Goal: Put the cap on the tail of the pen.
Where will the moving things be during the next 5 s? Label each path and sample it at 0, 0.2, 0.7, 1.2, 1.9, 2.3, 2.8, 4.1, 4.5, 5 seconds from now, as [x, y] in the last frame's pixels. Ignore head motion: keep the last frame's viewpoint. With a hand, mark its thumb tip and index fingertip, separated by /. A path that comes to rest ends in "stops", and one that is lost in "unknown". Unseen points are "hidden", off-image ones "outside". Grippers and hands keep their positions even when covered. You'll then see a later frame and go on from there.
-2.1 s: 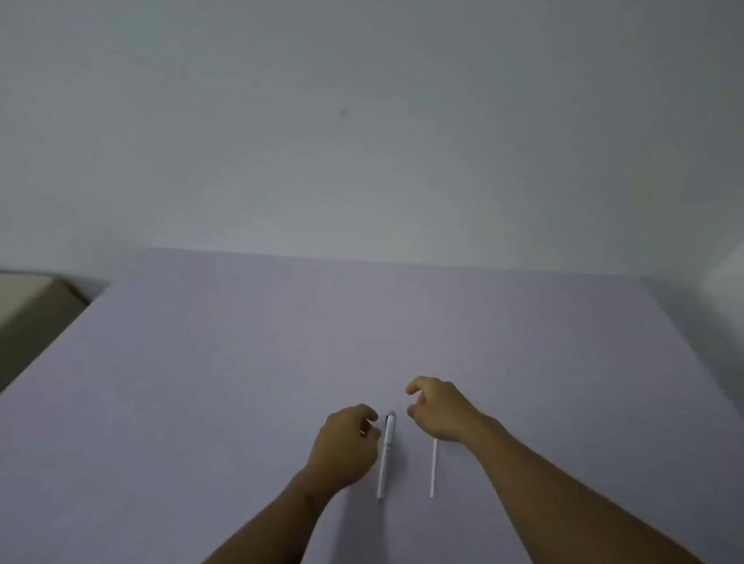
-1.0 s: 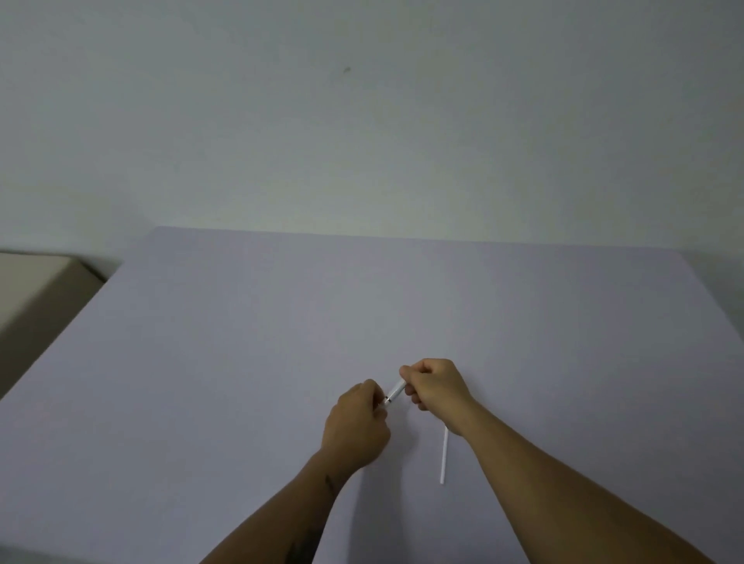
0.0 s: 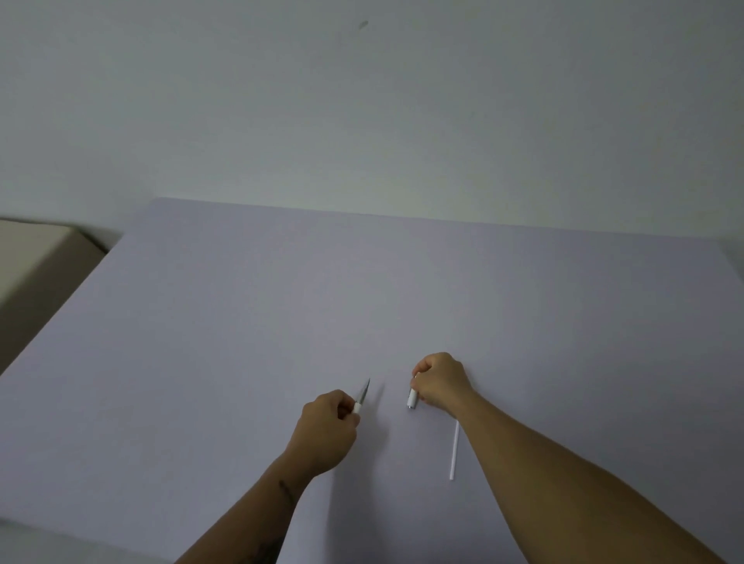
white pen barrel: [357, 409] [353, 408] [357, 405] [373, 397] [313, 389] [297, 389] [318, 396] [323, 407] [308, 440] [307, 437]
white pen cap: [413, 397] [403, 391] [397, 389] stops
silver pen tip cone: [364, 392] [360, 391] [367, 388] [381, 381] [335, 368] [323, 365] [342, 375] [346, 386] stops
left hand: [352, 412]/[356, 414] [347, 412]/[351, 414] [352, 409]/[357, 409] [376, 402]/[371, 399] [321, 389]/[321, 390] [306, 386]/[308, 389] [326, 395]/[327, 397] [332, 402]/[333, 405] [331, 414]/[333, 416] [331, 413]/[334, 414]
right hand: [420, 381]/[412, 381] [409, 378]/[403, 373] [415, 374]/[404, 368] [388, 371]/[386, 377] [338, 365]/[334, 369] [329, 365]/[318, 363] [346, 375]/[335, 374] [354, 380]/[342, 382] [347, 381]/[339, 384] [351, 385]/[334, 385]

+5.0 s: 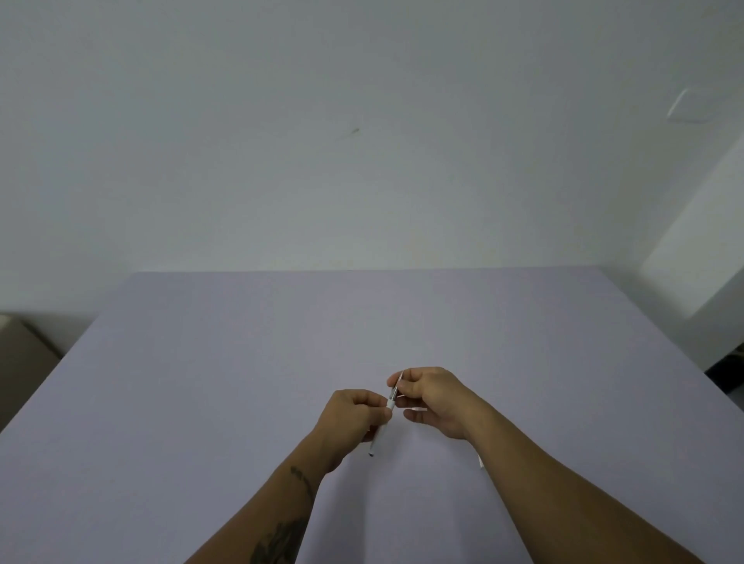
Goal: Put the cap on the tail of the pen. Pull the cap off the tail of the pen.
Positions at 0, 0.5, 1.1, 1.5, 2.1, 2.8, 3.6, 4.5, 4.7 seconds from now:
white pen barrel: [380, 429] [379, 427] [375, 429] [379, 426] [376, 423] [370, 421] [355, 427] [350, 443] [358, 425]
silver pen tip cone: [395, 387] [397, 388] [392, 390] [397, 388] [395, 386] [393, 383] [412, 375] hidden hidden
left hand: [388, 412]/[392, 411] [387, 410]/[392, 410] [382, 410]/[390, 412] [387, 409]/[392, 409] [384, 406]/[390, 407] [379, 403]/[385, 404] [361, 414]/[365, 415] [355, 431]/[358, 432] [359, 424]/[362, 425]
right hand: [400, 385]/[387, 387] [403, 389]/[389, 388] [392, 390]/[385, 389] [399, 389]/[390, 384] [394, 386]/[386, 388] [398, 385]/[384, 384] [414, 378]/[408, 383] [397, 406]/[404, 409] [389, 406]/[382, 407]

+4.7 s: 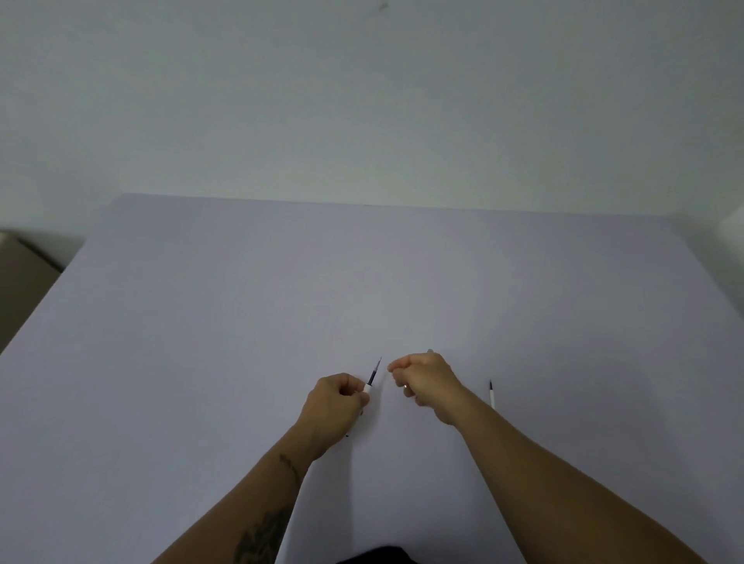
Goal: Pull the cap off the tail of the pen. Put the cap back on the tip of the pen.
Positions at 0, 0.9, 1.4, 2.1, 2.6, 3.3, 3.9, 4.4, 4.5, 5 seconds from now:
white pen barrel: [363, 398] [381, 404] [390, 411] [395, 416] [389, 414] [365, 403] [350, 386] [343, 388] [343, 389] [338, 398]
silver pen tip cone: hidden [411, 383] [411, 383] [411, 383] [411, 383] [411, 383] [404, 370] [386, 346] [381, 336] [365, 357]
clear refill with dark ink: [373, 373] [446, 414] [441, 413] [431, 419] stops
white pen refill: [492, 399] hidden hidden [460, 391] [415, 355] [379, 365] [351, 362] [352, 363] [354, 360] [361, 361]
left hand: [364, 396]/[367, 399] [381, 398]/[387, 405] [381, 425]/[395, 413] [385, 431]/[395, 422] [382, 423]/[395, 419] [359, 415]/[369, 411] [346, 395]/[347, 396] [342, 397]/[347, 391] [341, 397]/[346, 392] [332, 407]/[340, 401]
right hand: [399, 376]/[391, 377] [451, 399]/[445, 405] [454, 397]/[456, 398] [470, 411]/[478, 417] [430, 374]/[421, 376] [409, 380]/[398, 365] [406, 373]/[413, 373] [392, 347]/[384, 353] [390, 335]/[381, 339] [374, 354]/[365, 358]

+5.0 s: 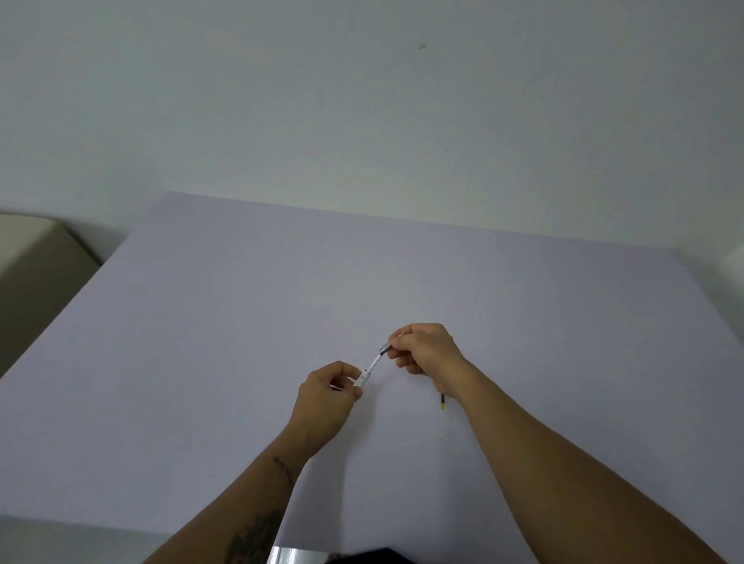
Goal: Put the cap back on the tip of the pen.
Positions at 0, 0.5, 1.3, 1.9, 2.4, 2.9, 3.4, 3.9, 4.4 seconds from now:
white pen barrel: [362, 380] [355, 380] [374, 383] [388, 380] [388, 376] [383, 374] [378, 374] [377, 376] [374, 394]
silver pen tip cone: [388, 345] [389, 355] [389, 374] [404, 371] [400, 367] [400, 357] stops
left hand: [356, 388]/[364, 382] [346, 380]/[359, 379] [365, 383]/[377, 382] [378, 382]/[390, 382] [377, 379]/[390, 380] [376, 378]/[386, 378] [372, 379]/[380, 378] [371, 381]/[380, 381] [380, 383]/[388, 380]
right hand: [397, 343]/[389, 345] [397, 355]/[388, 355] [390, 362]/[398, 380] [404, 358]/[416, 380] [403, 355]/[412, 376] [406, 359]/[393, 356] [395, 358]/[383, 353] [385, 361]/[391, 367] [390, 350]/[401, 361]

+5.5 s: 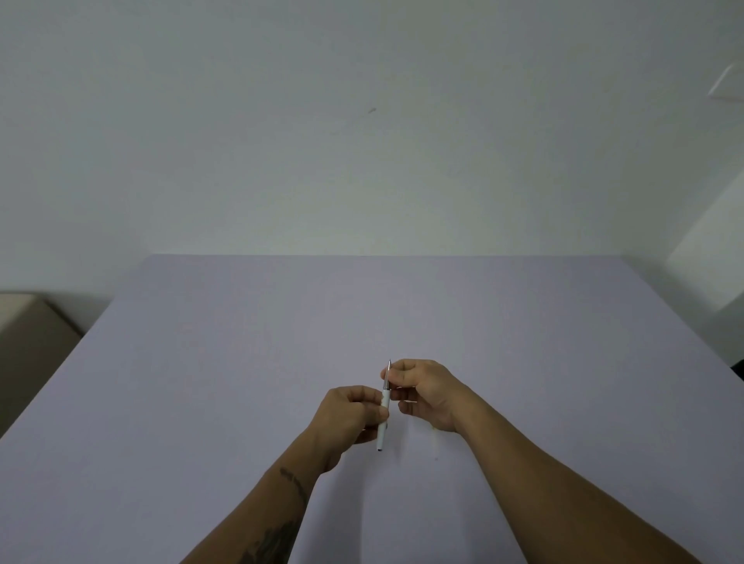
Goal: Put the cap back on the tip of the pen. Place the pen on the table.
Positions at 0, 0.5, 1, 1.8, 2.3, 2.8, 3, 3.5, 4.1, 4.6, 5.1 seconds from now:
white pen barrel: [382, 421] [377, 419] [371, 415] [370, 417] [373, 416] [373, 415] [372, 417] [376, 399] [379, 394] [377, 399] [374, 392]
white pen cap: hidden hidden hidden hidden hidden hidden hidden hidden [428, 385] [427, 386] [400, 342]
left hand: [381, 414]/[387, 407] [378, 412]/[382, 406] [376, 407]/[377, 402] [375, 408]/[375, 405] [377, 406]/[379, 403] [378, 405]/[381, 405] [378, 406]/[379, 405] [375, 406]/[377, 402] [375, 396]/[386, 392] [377, 410]/[382, 398] [377, 407]/[378, 395]
right hand: [386, 376]/[379, 380] [376, 375]/[385, 380] [381, 372]/[368, 375] [383, 373]/[372, 378] [386, 371]/[371, 374] [384, 369]/[374, 374] [386, 376]/[374, 375] [381, 373]/[385, 380] [457, 384]/[457, 381] [428, 384]/[430, 383] [402, 339]/[401, 337]

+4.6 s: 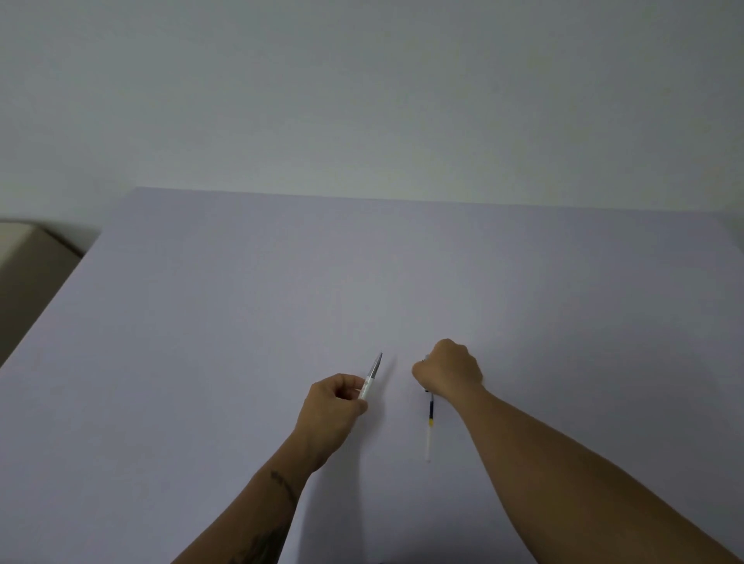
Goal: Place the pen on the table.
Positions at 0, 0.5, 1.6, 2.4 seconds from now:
white pen barrel: [364, 392] [359, 388] [352, 393] [393, 433]
white pen cap: [427, 379] [395, 333] [366, 356] [389, 381]
left hand: [363, 405]/[369, 391] [360, 406]/[363, 392] [351, 409]/[340, 385] [334, 427]/[323, 382]
right hand: [430, 372]/[432, 373] [399, 325]/[399, 324] [364, 365]/[362, 366] [395, 397]/[391, 394]

